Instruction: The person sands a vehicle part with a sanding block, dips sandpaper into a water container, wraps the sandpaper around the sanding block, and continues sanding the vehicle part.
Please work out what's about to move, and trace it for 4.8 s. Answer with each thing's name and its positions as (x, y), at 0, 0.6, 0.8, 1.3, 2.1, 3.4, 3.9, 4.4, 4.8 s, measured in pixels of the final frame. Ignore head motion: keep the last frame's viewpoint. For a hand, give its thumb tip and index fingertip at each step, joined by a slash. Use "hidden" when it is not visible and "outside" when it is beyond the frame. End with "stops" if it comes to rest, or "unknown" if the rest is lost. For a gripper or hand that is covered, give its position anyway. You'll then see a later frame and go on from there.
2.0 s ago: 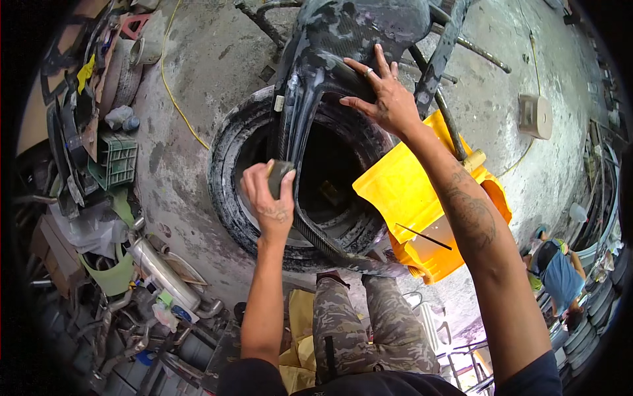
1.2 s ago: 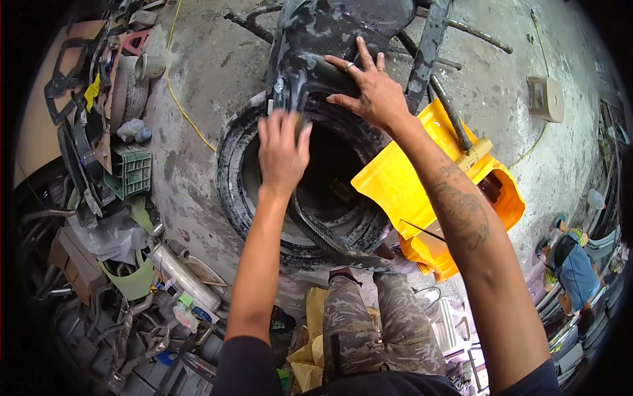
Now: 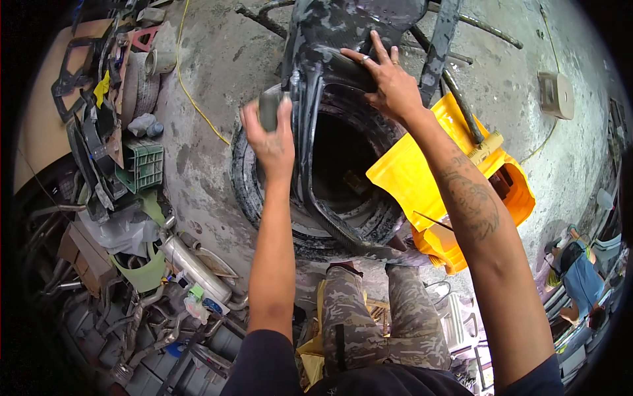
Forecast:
dark gray sandpaper sheet: (270, 110) (307, 166) (320, 95) (286, 175) (315, 142) hidden (310, 130) (311, 135) (307, 108)
left hand: (287, 101)/(268, 103) (318, 157)/(304, 147) (328, 98)/(314, 89) (281, 163)/(287, 163) (321, 143)/(314, 135) (299, 152)/(286, 149) (316, 134)/(310, 132) (318, 137)/(312, 137) (313, 116)/(306, 116)
right hand: (368, 89)/(339, 47) (388, 88)/(363, 44) (380, 86)/(361, 40) (358, 82)/(338, 22) (343, 85)/(326, 29) (352, 87)/(329, 29) (341, 89)/(319, 27) (348, 86)/(326, 28) (339, 89)/(316, 30)

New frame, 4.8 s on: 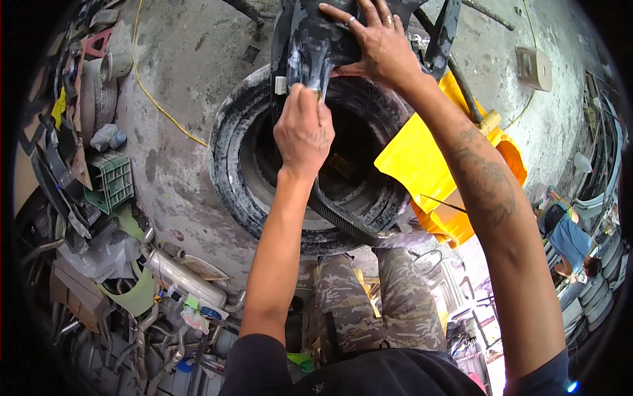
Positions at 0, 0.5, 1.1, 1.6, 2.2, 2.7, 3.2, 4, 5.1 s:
dark gray sandpaper sheet: (313, 94) (316, 107) (324, 80) (333, 56) (255, 49) (287, 33) (274, 59) (298, 99) hidden
left hand: (320, 103)/(313, 103) (322, 108)/(313, 107) (335, 94)/(325, 82) (336, 54)/(329, 52) (270, 33)/(248, 42) (300, 22)/(283, 27) (267, 42)/(259, 55) (302, 87)/(292, 92) (326, 61)/(315, 63)
right hand: (345, 71)/(324, 4) (348, 71)/(328, 3) (347, 65)/(334, 3) (339, 67)/(323, 6) (339, 71)/(322, 7) (345, 70)/(328, 6) (354, 69)/(335, 6) (362, 65)/(339, 4) (373, 67)/(346, 4)

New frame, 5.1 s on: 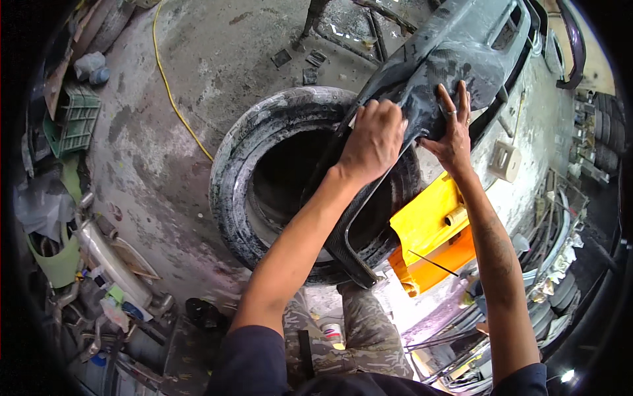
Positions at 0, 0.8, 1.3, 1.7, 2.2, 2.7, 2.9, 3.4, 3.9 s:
dark gray sandpaper sheet: hidden hidden (388, 240) (407, 297) (407, 262) (394, 258) (404, 254) (436, 278) (390, 327)
left hand: (405, 123)/(395, 119) (390, 133)/(383, 139) (393, 221)/(390, 218) (417, 284)/(412, 282) (413, 251)/(408, 247) (413, 267)/(414, 252) (408, 256)/(405, 242) (429, 295)/(434, 269) (370, 344)/(368, 303)
right hand: (418, 138)/(439, 85) (414, 142)/(443, 89) (404, 133)/(431, 79) (494, 255)/(505, 231) (413, 257)/(411, 251) (391, 247)/(389, 248) (411, 248)/(407, 243) (441, 284)/(441, 268) (402, 340)/(415, 323)

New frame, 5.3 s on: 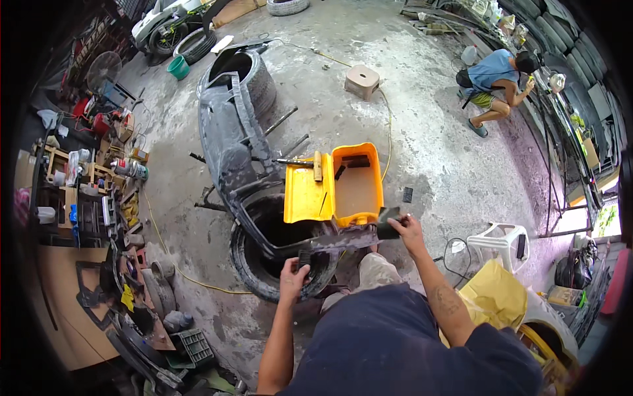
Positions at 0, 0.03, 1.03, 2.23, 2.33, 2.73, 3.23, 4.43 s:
dark gray sandpaper sheet: (389, 223) (395, 221) (451, 245) (279, 300) (267, 296) (260, 281) (243, 268) (231, 293)
black ribbed sanding block: (305, 258) (313, 250) (369, 183) stops
thin black sanding block: (339, 172) (339, 172) (362, 201) (254, 315) (244, 314) (241, 298) (206, 288) (199, 300)
left hand: (307, 264)/(301, 258) (316, 257)/(311, 251) (362, 209)/(360, 210) (266, 298)/(263, 290) (257, 298)/(254, 292) (252, 284)/(250, 279) (222, 277)/(225, 270) (216, 284)/(230, 275)
right hand: (388, 219)/(395, 221) (396, 217)/(402, 220) (450, 245)/(458, 244) (281, 301)/(283, 289) (275, 293)/(283, 275) (263, 280)/(265, 279) (245, 267)/(251, 265) (234, 286)/(239, 282)

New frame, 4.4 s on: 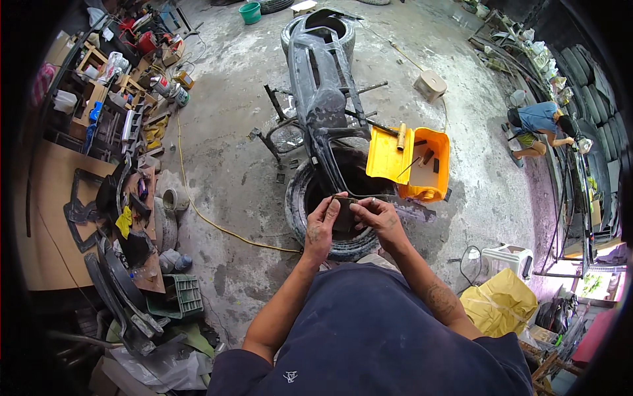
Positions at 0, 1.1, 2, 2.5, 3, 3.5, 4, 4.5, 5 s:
dark gray sandpaper sheet: (343, 215) (349, 225) (351, 224) (350, 227) (349, 226) (350, 227) (354, 214) (355, 218) (357, 221)
left hand: (334, 199)/(346, 194) (337, 213)/(341, 210) (347, 211)/(358, 208) (340, 210)/(359, 208) (336, 209)/(356, 212) (336, 208)/(355, 214) (358, 224)/(355, 203) stops
right hand: (354, 206)/(353, 205) (355, 227)/(359, 216) (362, 219)/(361, 211) (363, 216)/(360, 208) (362, 216)/(359, 205) (364, 217)/(358, 209) (370, 209)/(367, 201) (373, 211)/(372, 204) (367, 217)/(364, 214)

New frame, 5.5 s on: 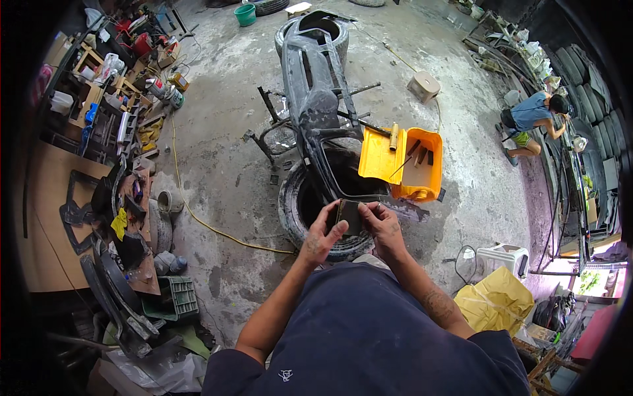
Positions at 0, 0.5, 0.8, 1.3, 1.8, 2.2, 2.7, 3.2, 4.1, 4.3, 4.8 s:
dark gray sandpaper sheet: (348, 217) (344, 223) (344, 223) (342, 223) (342, 222) (344, 221) (371, 246) (347, 230) (354, 231) (351, 237) (352, 238)
left hand: (346, 221)/(344, 203) (335, 212)/(350, 204) (334, 213)/(351, 203) (330, 212)/(349, 204) (326, 208)/(348, 209) (329, 208)/(350, 209) (357, 245)/(376, 237) (355, 238)/(347, 207) (346, 231)/(348, 223) (346, 236)/(348, 230) (351, 250)/(349, 219)
right hand: (362, 204)/(359, 206) (353, 219)/(352, 214) (354, 218)/(354, 214) (353, 219)/(355, 215) (353, 218)/(355, 215) (354, 218)/(357, 214) (367, 242)/(367, 201) (368, 223)/(361, 211) (364, 229)/(358, 220) (364, 232)/(357, 224) (362, 228)/(353, 223)

